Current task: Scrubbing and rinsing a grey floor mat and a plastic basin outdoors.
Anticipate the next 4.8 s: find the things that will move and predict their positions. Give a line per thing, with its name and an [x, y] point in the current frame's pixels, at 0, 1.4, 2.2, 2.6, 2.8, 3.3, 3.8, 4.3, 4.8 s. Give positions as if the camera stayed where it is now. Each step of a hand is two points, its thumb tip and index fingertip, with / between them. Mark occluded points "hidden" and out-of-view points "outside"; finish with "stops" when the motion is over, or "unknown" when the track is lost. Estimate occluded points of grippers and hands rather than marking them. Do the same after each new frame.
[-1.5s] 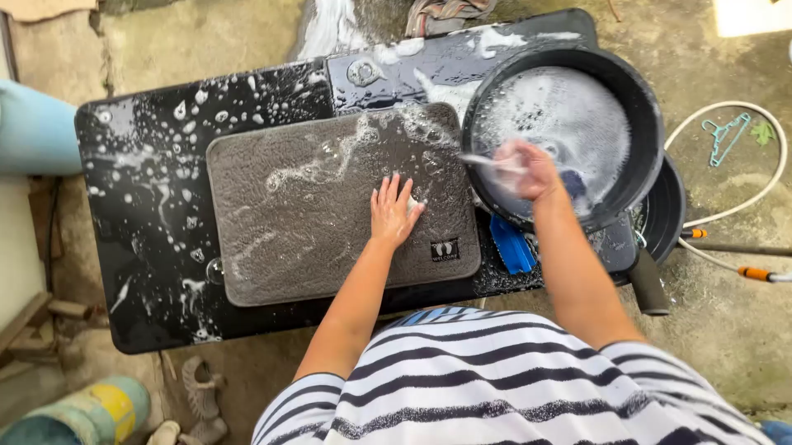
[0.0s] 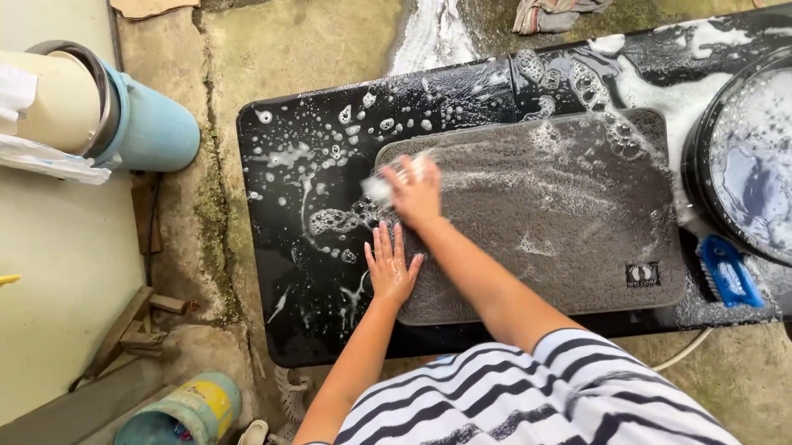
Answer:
white soap bar: [394, 179] [471, 287] [408, 156] [451, 184] [597, 167] [550, 275] [481, 254] [383, 263] [383, 263]
blue scrub brush: [730, 272] [730, 272] [730, 272] [730, 272] [730, 272] [730, 272] [672, 262] [602, 269] [548, 278]
left hand: [420, 256]/[395, 226] [447, 282]/[439, 258] [416, 304]/[399, 278] [438, 278]/[422, 246] [465, 263]/[455, 230] [575, 286]/[576, 250] [510, 269]/[512, 246] [455, 289]/[449, 260] [453, 289]/[449, 260]
right hand: [394, 185]/[388, 167] [470, 320]/[460, 304] [396, 188]/[388, 168] [443, 207]/[431, 193] [581, 165]/[592, 150] [621, 288]/[638, 266] [650, 280]/[681, 265] [580, 285]/[618, 262] [529, 306]/[546, 280]

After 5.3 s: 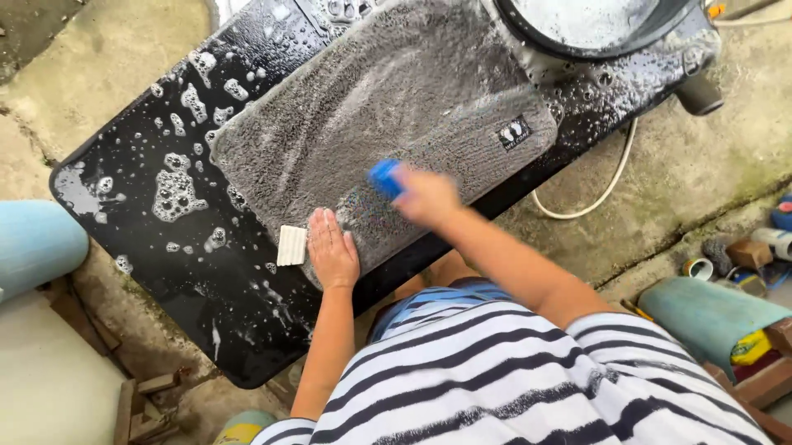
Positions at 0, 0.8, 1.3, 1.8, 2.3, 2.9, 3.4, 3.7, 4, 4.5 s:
grey floor mat: [381, 136] [381, 136] [381, 136] [381, 136] [367, 135] [291, 166] [304, 165] stops
blue scrub brush: [389, 179] [515, 103] [450, 93] [227, 182] [215, 160] [155, 192] [210, 196] [310, 55] [232, 129] [214, 158]
left hand: [347, 231]/[326, 209] [342, 232]/[320, 209] [350, 229]/[323, 208] [307, 266]/[283, 277] [300, 270]/[306, 283] [261, 301]/[264, 314] [233, 228]/[199, 220] [245, 191]/[196, 181] stops
right hand: [399, 202]/[395, 177] [505, 116]/[527, 95] [442, 112]/[454, 78] [218, 177]/[197, 130] [202, 152]/[215, 144] [138, 180]/[149, 179] [231, 203]/[201, 182] [302, 77]/[315, 49] [250, 149]/[244, 126] [230, 162]/[218, 145]

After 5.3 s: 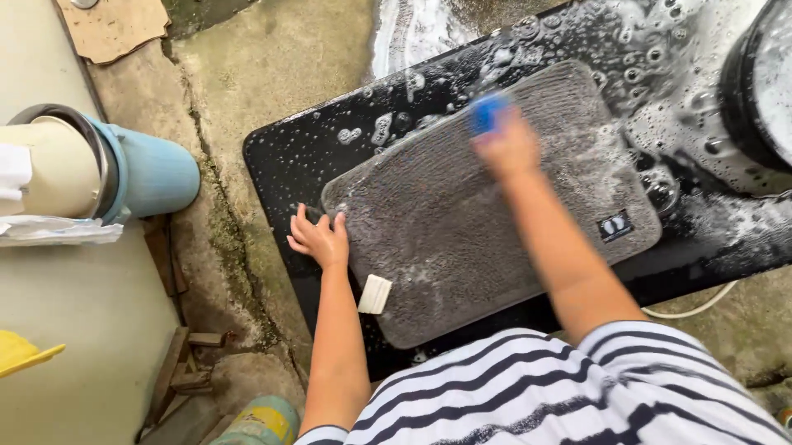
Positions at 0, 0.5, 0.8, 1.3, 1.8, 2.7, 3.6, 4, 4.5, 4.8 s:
blue scrub brush: [488, 115] [379, 167] [464, 129] [554, 103] [487, 137] [552, 126] stops
left hand: [340, 215]/[331, 223] [341, 217]/[335, 226] [342, 215]/[336, 224] [340, 216]/[335, 226] [346, 216]/[338, 225] [352, 225]/[343, 231] [335, 276]/[320, 271] [267, 365]/[263, 363] [198, 330]/[199, 327] [203, 257]/[208, 249]
right hand: [478, 138]/[490, 114] [386, 187]/[386, 167] [455, 150]/[470, 127] [529, 118]/[551, 98] [484, 162]/[495, 137] [610, 155]/[637, 143] [451, 188]/[452, 179] [294, 291]/[285, 275] [276, 246]/[274, 230] [284, 186]/[285, 175]

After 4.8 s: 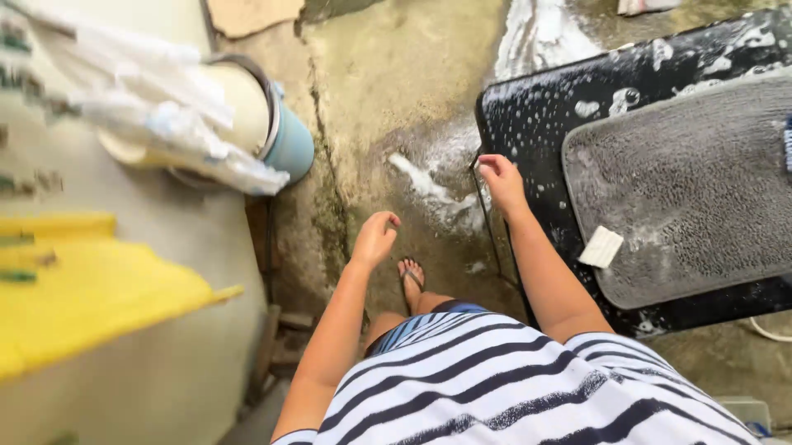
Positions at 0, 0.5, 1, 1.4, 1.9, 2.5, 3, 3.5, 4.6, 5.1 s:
left hand: [389, 231]/[393, 224] [405, 119]/[410, 109] [464, 7]/outside outside outside outside outside outside outside outside
right hand: [482, 171]/[481, 163] [489, 111]/[489, 105] [536, 43]/[537, 38] outside outside outside outside outside outside [584, 13]/[581, 14]

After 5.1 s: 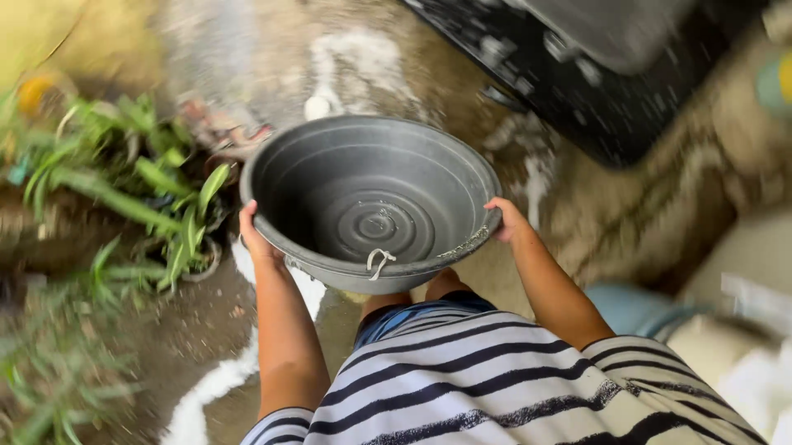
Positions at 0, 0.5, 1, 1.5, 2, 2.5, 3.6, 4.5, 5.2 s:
grey plastic basin: [371, 204] [542, 199] [589, 149] [603, 93] outside outside outside outside outside
left hand: [251, 202]/[271, 191] [440, 231]/[433, 235] [498, 221]/[503, 243] [515, 204]/[515, 218] [463, 130]/[463, 137] outside outside outside outside
right hand: [487, 203]/[477, 202] [607, 243]/[619, 227] [628, 185]/[650, 163] [631, 133]/[668, 98] [574, 17]/outside outside outside outside outside

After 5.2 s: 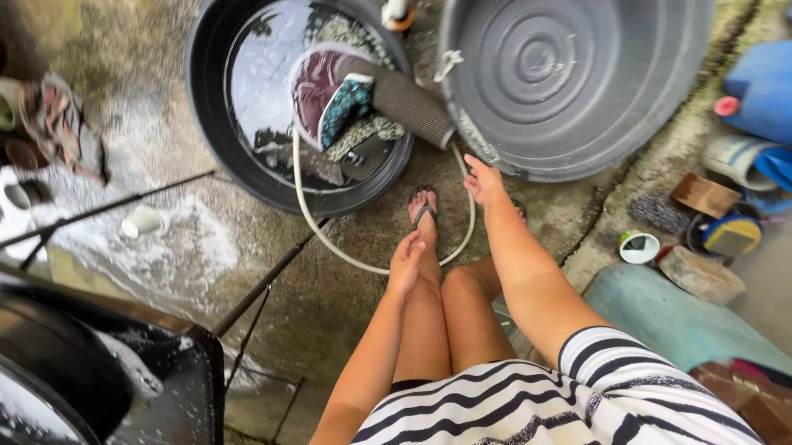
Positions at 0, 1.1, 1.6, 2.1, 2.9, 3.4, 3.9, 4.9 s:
grey plastic basin: [572, 68] [509, 49] stops
white water hose: [328, 245] [349, 211] [346, 225] [364, 223] [437, 220] [442, 227] [409, 252] [452, 249]
white tap handle: [346, 27] [346, 27] [346, 27] [346, 27] outside [365, 3] [365, 3] hidden
left hand: [421, 244]/[420, 231] [352, 206]/[338, 214] [345, 227]/[352, 232] [363, 240]/[364, 245] [430, 238]/[423, 247] [415, 253]/[399, 264] [363, 281]/[350, 288] [419, 158]/[421, 153]
right hand: [467, 157]/[474, 164] [403, 172]/[404, 170] [431, 170]/[430, 166] [436, 82]/[436, 81] outside [501, 85]/[502, 98] [489, 118]/[491, 134] [434, 176]/[433, 150]

